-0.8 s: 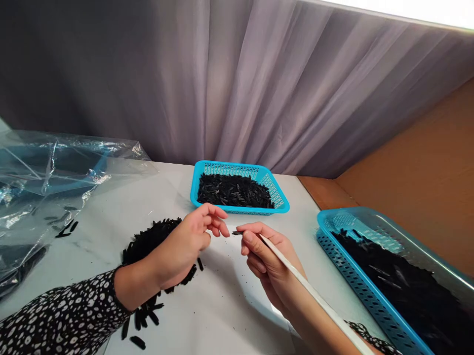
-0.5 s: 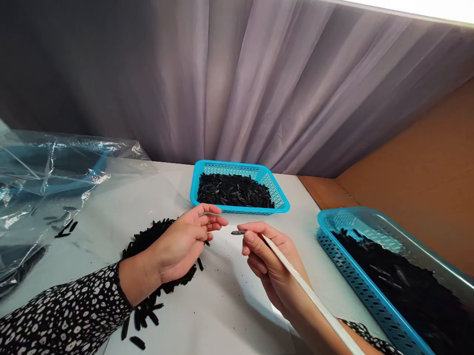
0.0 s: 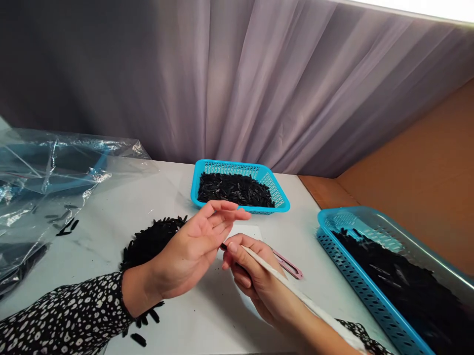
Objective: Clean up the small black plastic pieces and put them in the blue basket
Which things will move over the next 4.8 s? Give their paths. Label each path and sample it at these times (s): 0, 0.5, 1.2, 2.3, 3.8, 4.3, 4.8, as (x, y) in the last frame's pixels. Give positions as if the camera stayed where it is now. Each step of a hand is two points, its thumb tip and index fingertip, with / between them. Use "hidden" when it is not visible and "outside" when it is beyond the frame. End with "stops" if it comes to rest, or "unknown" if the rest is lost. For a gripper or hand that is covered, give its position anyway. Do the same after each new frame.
long white flat strip: (302, 297) (295, 295) (319, 293) (323, 291) (329, 296) (314, 296) (309, 294)
small black plastic piece: (224, 247) (231, 235) (239, 237) (235, 238) (233, 235) (237, 232) (238, 231)
small black plastic piece: hidden hidden (209, 220) hidden hidden (214, 221) (224, 226)
left hand: (236, 234)/(237, 212) (203, 239)/(211, 242) (197, 241)/(212, 246) (235, 235)/(233, 226) (235, 236)/(224, 237) (228, 227)/(226, 224) (233, 233)/(234, 229)
right hand: (228, 240)/(226, 259) (235, 231)/(235, 231) (244, 229)/(242, 236) (243, 227)/(237, 240) (245, 227)/(239, 245) (244, 232)/(244, 242) (242, 232)/(241, 232)

